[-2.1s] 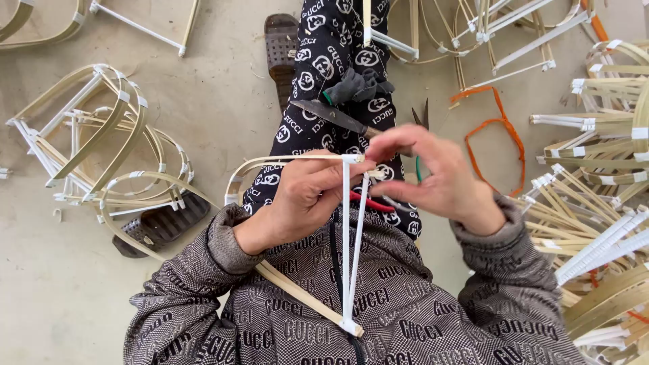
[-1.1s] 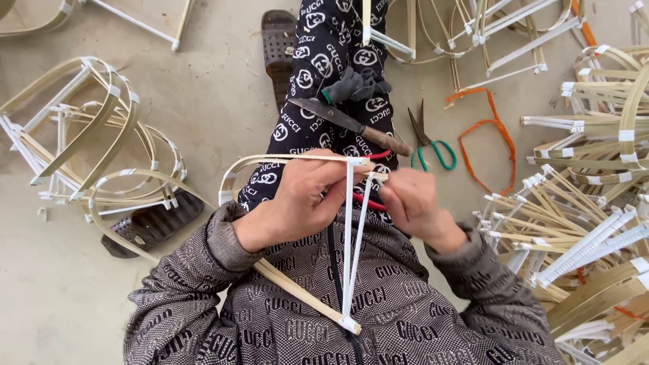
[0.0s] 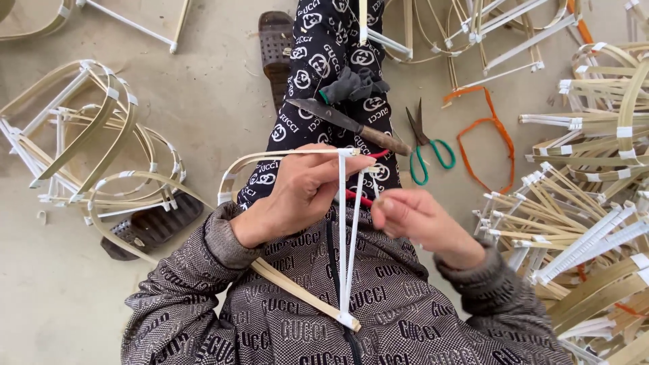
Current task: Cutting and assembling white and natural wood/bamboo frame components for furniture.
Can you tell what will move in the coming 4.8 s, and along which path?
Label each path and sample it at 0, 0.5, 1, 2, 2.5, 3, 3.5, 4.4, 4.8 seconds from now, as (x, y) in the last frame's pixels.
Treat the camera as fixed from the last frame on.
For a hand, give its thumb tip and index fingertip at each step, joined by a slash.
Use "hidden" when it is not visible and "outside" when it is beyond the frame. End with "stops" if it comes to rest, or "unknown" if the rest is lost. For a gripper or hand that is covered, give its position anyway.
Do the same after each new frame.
U-shaped bamboo frame with white crossbars: (302, 231) (304, 231) (301, 224) (308, 201) (296, 191) (300, 201) (300, 203) (307, 203) (301, 196)
thin white binding strip: (374, 185) (381, 149) (375, 169) (349, 125) (361, 139) (348, 125) (355, 128) hidden hidden
left hand: (339, 174)/(368, 159) (349, 179)/(376, 160) (339, 160)/(363, 144) (337, 135)/(347, 114) (327, 121)/(337, 106) (334, 132)/(345, 119) (335, 136)/(348, 122) (334, 146)/(348, 130) (325, 145)/(344, 131)
right hand: (383, 207)/(381, 226) (396, 121)/(388, 152) (391, 170)/(393, 190) (360, 133)/(352, 127) (383, 173)/(376, 162) (362, 141)/(357, 136) (365, 136)/(367, 129) (345, 139)/(352, 131) (346, 133)/(349, 125)

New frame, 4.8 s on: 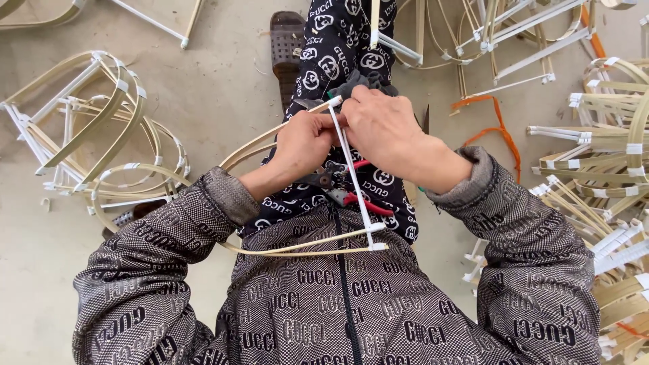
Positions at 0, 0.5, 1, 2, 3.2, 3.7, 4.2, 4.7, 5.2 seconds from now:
U-shaped bamboo frame with white crossbars: (304, 185) (308, 183) (290, 210) (306, 234) (295, 200) (286, 204) (258, 195) (241, 200) (241, 203)
green-handled scissors: (425, 122) (425, 122) (425, 122) (425, 122) (427, 152) (429, 157) (445, 124) (407, 127) (413, 136)
thin white binding strip: hidden (328, 108) (351, 132) (330, 102) (290, 91) (315, 82) (300, 67) (294, 71) (322, 77)
left hand: (331, 134)/(350, 121) (339, 125)/(350, 127) (351, 153)/(368, 138) (363, 174)/(377, 165) (334, 142)/(344, 141) (329, 139)/(347, 107) (300, 126)/(306, 121) (290, 137)/(296, 124) (300, 145)/(302, 142)
right hand: (353, 122)/(356, 114) (349, 120)/(348, 104) (371, 154)/(378, 157) (348, 125)/(352, 121) (422, 167)/(442, 154) (427, 175)/(435, 165) (427, 144)/(440, 129) (419, 159)/(427, 105) (427, 167)/(437, 117)

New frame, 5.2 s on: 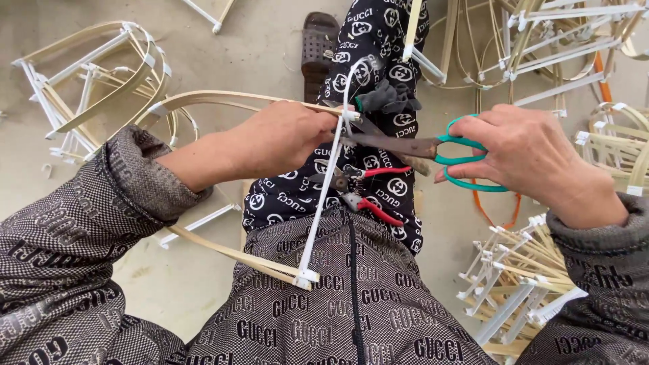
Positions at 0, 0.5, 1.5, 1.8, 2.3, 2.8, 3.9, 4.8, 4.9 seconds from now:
U-shaped bamboo frame with white crossbars: (259, 188) (300, 186) (355, 188) (350, 205) (285, 156) (290, 174) (306, 212) (300, 225) (294, 190)
red-handled pruning shears: (358, 190) (358, 190) (358, 190) (358, 190) (358, 190) (342, 190) (425, 140) (376, 145) (390, 136)
thin white binding strip: (350, 81) (297, 69) stops
left hand: (326, 140)/(328, 137) (350, 127)/(368, 102) (354, 197)/(384, 149) (361, 154)/(386, 105) (316, 100)/(321, 60) (328, 112)/(345, 95) (338, 136)/(353, 125) (338, 143)/(357, 126) (315, 109)/(332, 91)
right hand: (444, 179)/(460, 132) (432, 159)/(448, 162) (412, 143)/(410, 128) (401, 142)/(399, 120) (416, 131)/(417, 112) (359, 216)/(354, 166) (410, 151)/(424, 109) (369, 156)/(380, 145) (373, 150)/(382, 138)

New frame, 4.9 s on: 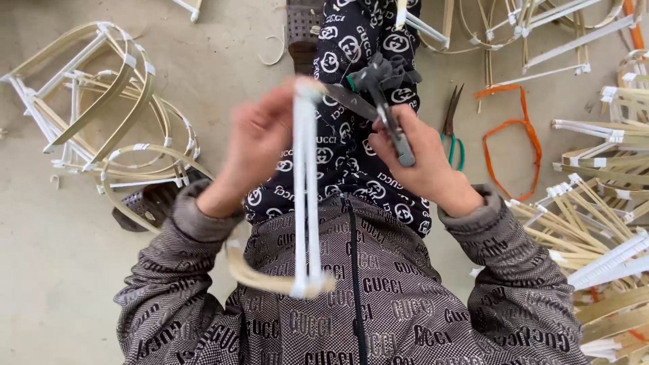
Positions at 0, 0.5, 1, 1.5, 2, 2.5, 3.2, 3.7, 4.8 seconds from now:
U-shaped bamboo frame with white crossbars: (289, 203) (320, 179) (316, 211) (298, 202) (303, 241) (294, 247) (307, 240) (240, 141) (393, 121)
red-handled pruning shears: (390, 122) (407, 122) (415, 140) (413, 159) (389, 160) (384, 166) (370, 173) (353, 179) (349, 176)
left hand: (298, 109)/(314, 87) (296, 241)/(320, 202) (356, 147)/(371, 129) (335, 122)/(350, 100) (347, 155)/(365, 137) (345, 167)/(365, 149) (340, 170)/(355, 163) (245, 64)/(267, 62) (332, 127)/(335, 95)
right hand: (373, 140)/(382, 125) (385, 137)/(374, 119) (389, 164)/(381, 147) (400, 182)/(399, 153) (399, 174)/(393, 121) (395, 178)/(382, 129) (370, 179)/(374, 165) (360, 209)/(356, 152) (386, 224)/(388, 207)

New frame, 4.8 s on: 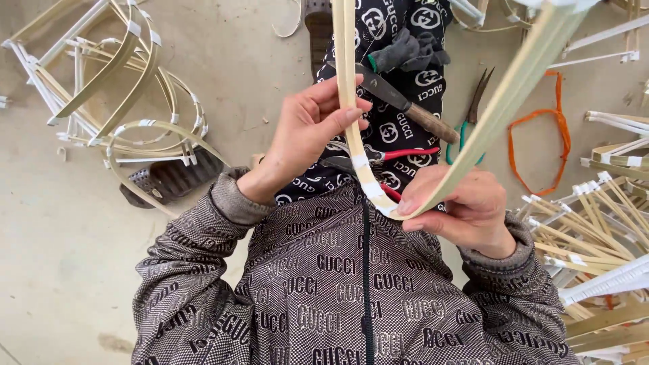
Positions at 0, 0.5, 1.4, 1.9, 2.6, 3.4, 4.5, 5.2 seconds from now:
U-shaped bamboo frame with white crossbars: (426, 112) (421, 133) (388, 158) (395, 160) (402, 157) (405, 162) (370, 98) (372, 89)
gray glove with green cuff: (406, 52) (406, 52) (418, 80) (320, 169) (333, 179) (343, 142) (411, 127) (399, 91)
left hand: (355, 111)/(361, 75) (337, 87)/(348, 48) (315, 61)/(337, 30) (321, 59)/(343, 31) (334, 60)/(355, 28) (337, 59)/(357, 31) (233, 22)/(257, 20) (341, 153)/(353, 69)
right hand: (407, 224)/(411, 207) (386, 253)/(388, 236) (416, 83)/(430, 66) (341, 173)/(334, 162) (337, 179)/(336, 170) (348, 155)/(344, 139) (431, 126)/(428, 119) (363, 122)/(365, 100)

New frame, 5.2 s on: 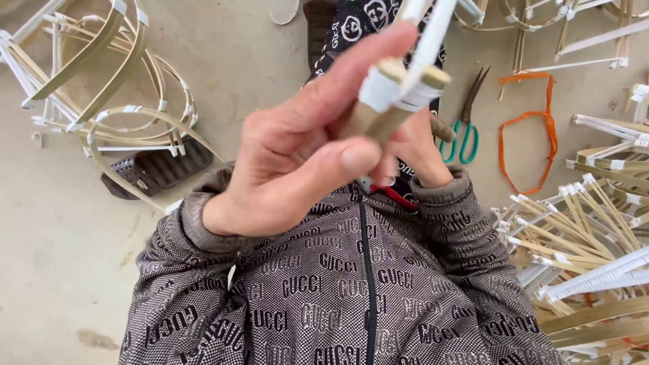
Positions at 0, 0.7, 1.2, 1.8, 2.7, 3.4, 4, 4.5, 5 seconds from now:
U-shaped bamboo frame with white crossbars: (401, 81) (398, 87) (425, 104) (396, 127) (449, 78) (506, 58) outside outside outside
gray glove with green cuff: (410, 84) (395, 36) (431, 10) (397, 45) (393, 51) (401, 40) (363, 23) (366, 19) (369, 29)
left hand: (364, 149)/(379, 58) (357, 142)/(369, 108) (352, 126)/(373, 109) (350, 89)/(373, 87) (358, 205)/(356, 144) (370, 170)/(383, 158) (364, 129)/(367, 120) (389, 125)/(388, 120) (390, 132)/(385, 130)
right hand: (365, 114)/(367, 92) (401, 57)/(408, 29) (412, 29)/(417, 0) (397, 43)/(396, 16) (405, 77)/(414, 42) (380, 55)/(395, 24) (362, 48)/(364, 16) (347, 53)/(353, 54) (354, 52)/(353, 43)

